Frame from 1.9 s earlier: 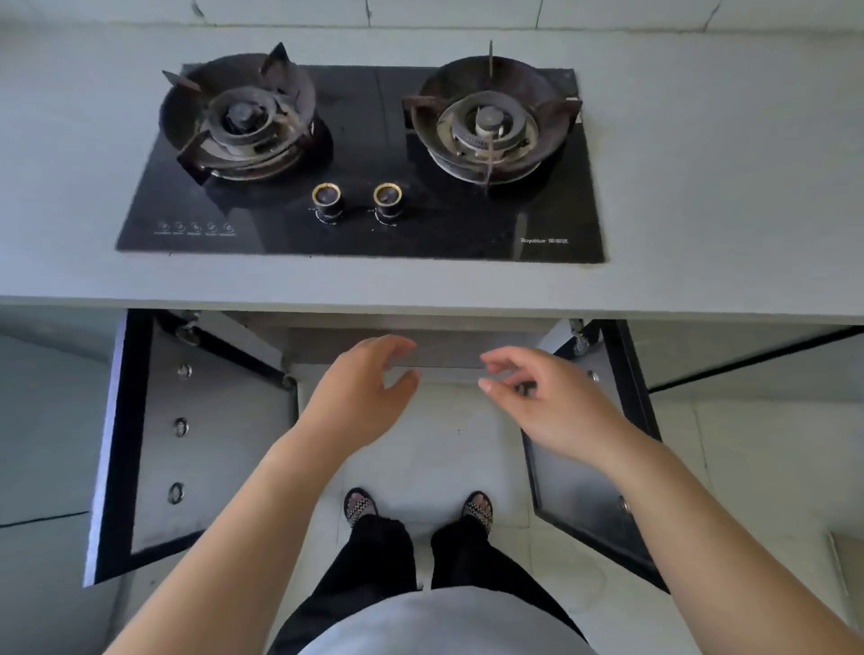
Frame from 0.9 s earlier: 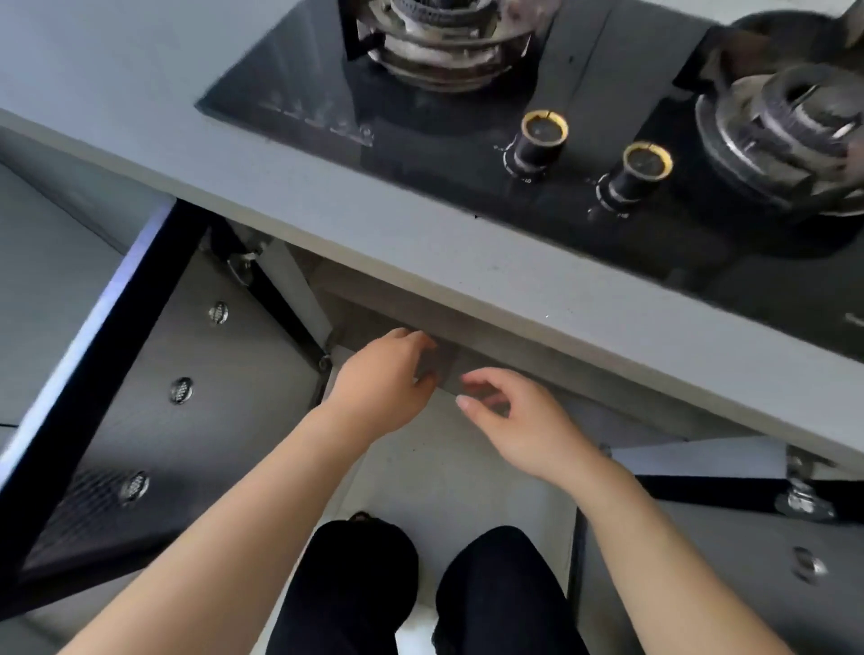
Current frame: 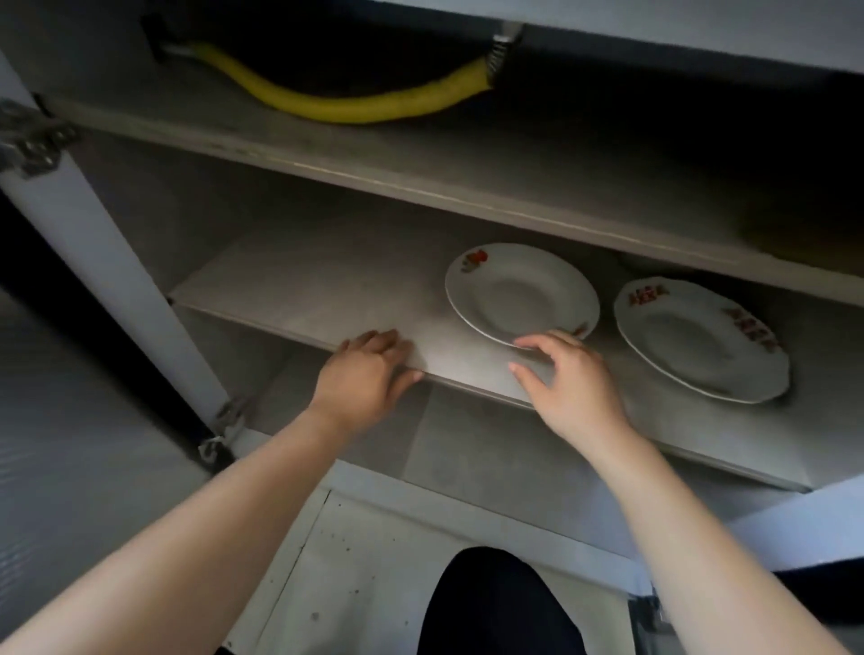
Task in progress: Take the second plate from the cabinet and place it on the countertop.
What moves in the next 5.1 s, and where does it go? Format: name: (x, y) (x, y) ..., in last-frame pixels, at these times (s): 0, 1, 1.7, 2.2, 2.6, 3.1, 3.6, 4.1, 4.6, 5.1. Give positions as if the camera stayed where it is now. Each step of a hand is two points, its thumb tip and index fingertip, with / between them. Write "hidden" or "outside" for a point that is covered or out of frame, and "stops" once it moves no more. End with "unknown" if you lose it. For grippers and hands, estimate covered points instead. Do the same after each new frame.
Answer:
round white plate with orange fruit motif: (521, 294) (527, 327) (530, 344) (527, 344) (513, 361) (507, 371) (462, 391) (342, 415) (229, 433) hidden
left hand: (426, 369)/(409, 343) (409, 370)/(402, 350) (419, 358)/(407, 344) (456, 344)/(455, 313) (444, 371)/(424, 319) (439, 370)/(433, 331) (385, 399)/(380, 356) (264, 440)/(251, 396) (139, 480)/(123, 426) unknown
right hand: (514, 363)/(517, 344) (522, 387)/(522, 384) (538, 395)/(538, 390) (578, 382)/(603, 345) (575, 392)/(596, 350) (574, 393)/(583, 363) (533, 406)/(538, 371) (417, 417)/(421, 376) (328, 426)/(327, 382) unknown

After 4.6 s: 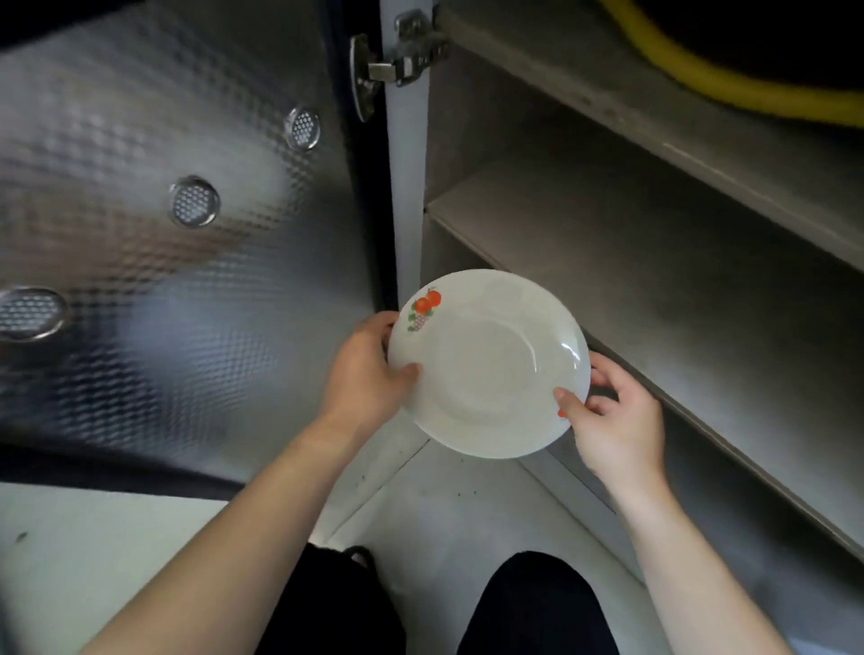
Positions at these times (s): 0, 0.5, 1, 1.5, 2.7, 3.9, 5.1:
round white plate with orange fruit motif: (489, 363) (339, 409) hidden hidden hidden hidden hidden
left hand: (416, 366)/(413, 319) outside unknown
right hand: (561, 391)/(572, 353) (658, 523)/(659, 343) unknown

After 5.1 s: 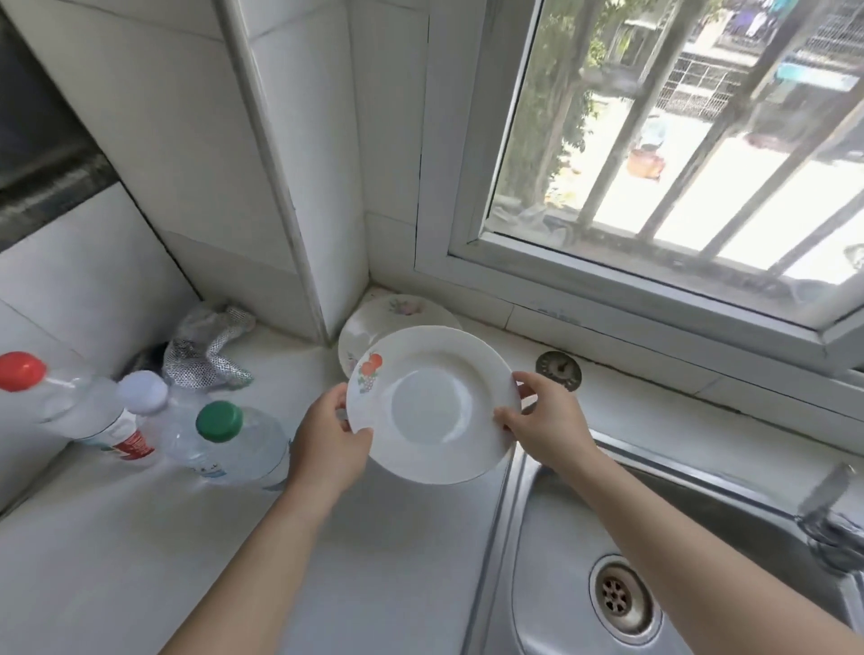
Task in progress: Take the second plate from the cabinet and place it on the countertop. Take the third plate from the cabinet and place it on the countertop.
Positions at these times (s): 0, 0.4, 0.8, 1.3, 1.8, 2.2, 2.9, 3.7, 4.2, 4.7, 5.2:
round white plate with orange fruit motif: (433, 404) (416, 373) (412, 363) (409, 361) (406, 353) (406, 348) (398, 353) (398, 353) (398, 353) (398, 353) hidden
left hand: (367, 431)/(371, 390) (366, 399)/(359, 360) (360, 382)/(352, 350) (366, 386)/(348, 349) (365, 381)/(343, 351) (365, 377)/(349, 348) (415, 410)/(402, 372) outside outside unknown
right hand: (500, 411)/(496, 384) (475, 374)/(470, 360) (466, 364)/(461, 349) (462, 361)/(460, 346) (455, 358)/(461, 334) (457, 355)/(457, 333) (466, 419)/(483, 388) outside outside unknown

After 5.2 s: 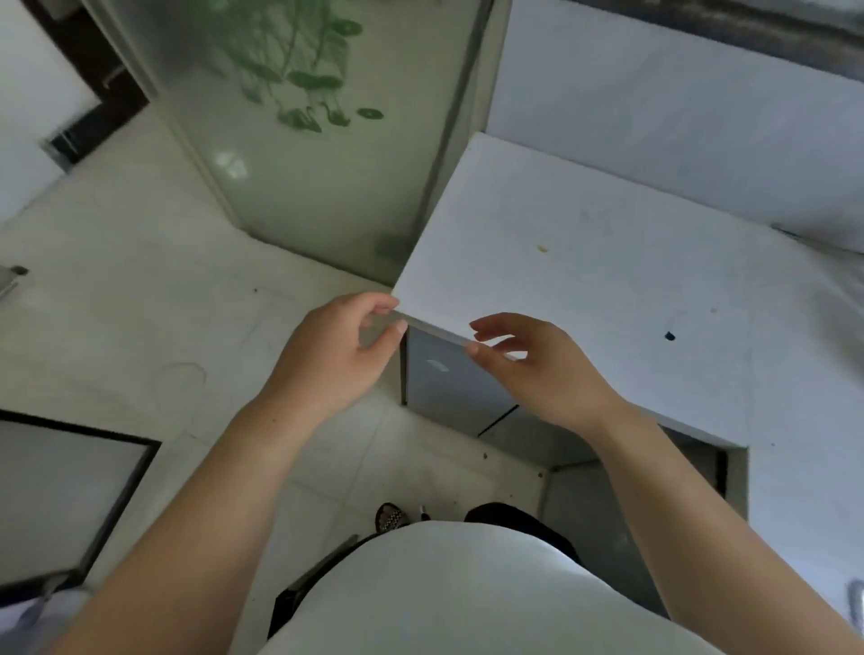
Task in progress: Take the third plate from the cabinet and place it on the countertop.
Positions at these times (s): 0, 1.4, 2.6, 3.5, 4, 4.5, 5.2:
left hand: (403, 318)/(401, 293) outside outside outside outside outside outside
right hand: (468, 335)/(466, 319) outside outside outside outside outside outside

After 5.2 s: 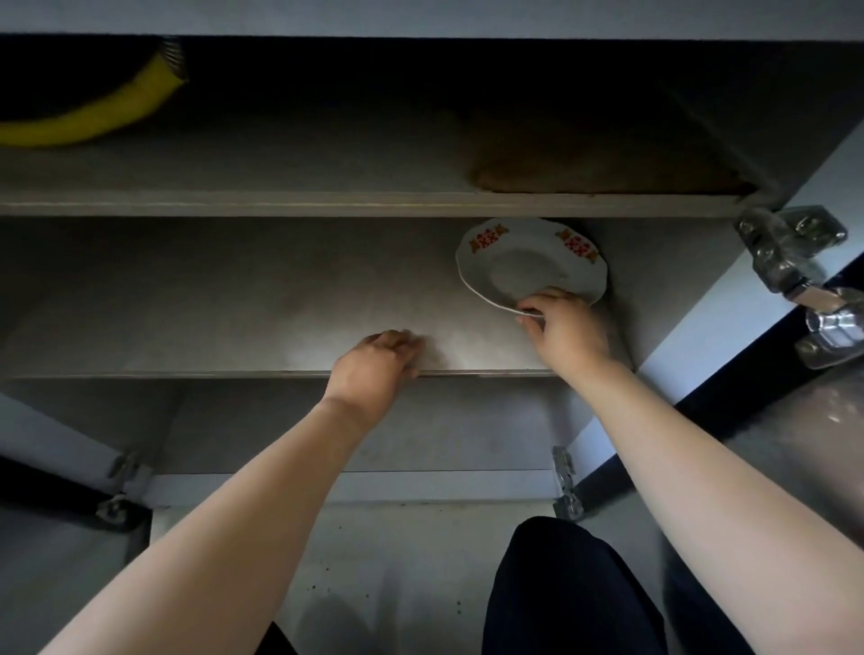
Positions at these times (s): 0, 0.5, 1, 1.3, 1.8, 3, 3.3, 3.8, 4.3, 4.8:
scalloped white plate with red patterns: (531, 266) (534, 299) (537, 309) (538, 315) (543, 329) (491, 355) (487, 358) (462, 374) (303, 413) hidden
left hand: (416, 362)/(423, 328) (417, 362)/(424, 328) (418, 361)/(425, 327) (418, 362)/(425, 327) (434, 335)/(433, 320) (419, 365)/(403, 332) (416, 369)/(399, 335) (391, 390)/(380, 353) (230, 449)/(219, 401) unknown
right hand: (522, 313)/(519, 305) (527, 357)/(522, 347) (527, 372)/(524, 364) (522, 378)/(519, 369) (530, 393)/(521, 386) (552, 358)/(570, 331) (552, 372)/(561, 351) (536, 382)/(537, 353) (405, 399)/(407, 365) outside

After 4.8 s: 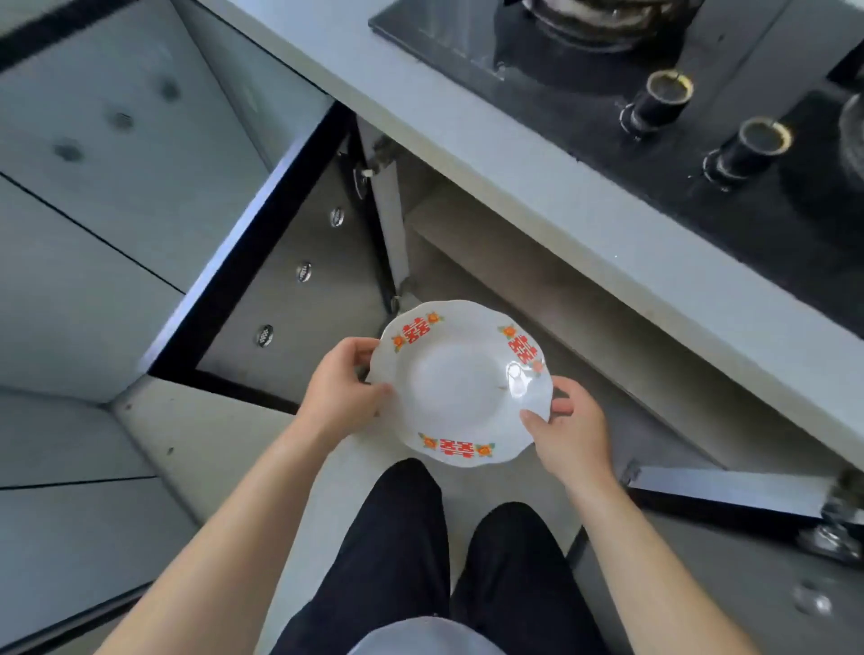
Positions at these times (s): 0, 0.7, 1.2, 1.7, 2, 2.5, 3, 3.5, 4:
scalloped white plate with red patterns: (460, 384) (694, 400) hidden hidden outside outside outside outside outside
left hand: (386, 389)/(386, 350) (423, 514)/(344, 302) unknown
right hand: (526, 411)/(538, 379) outside unknown

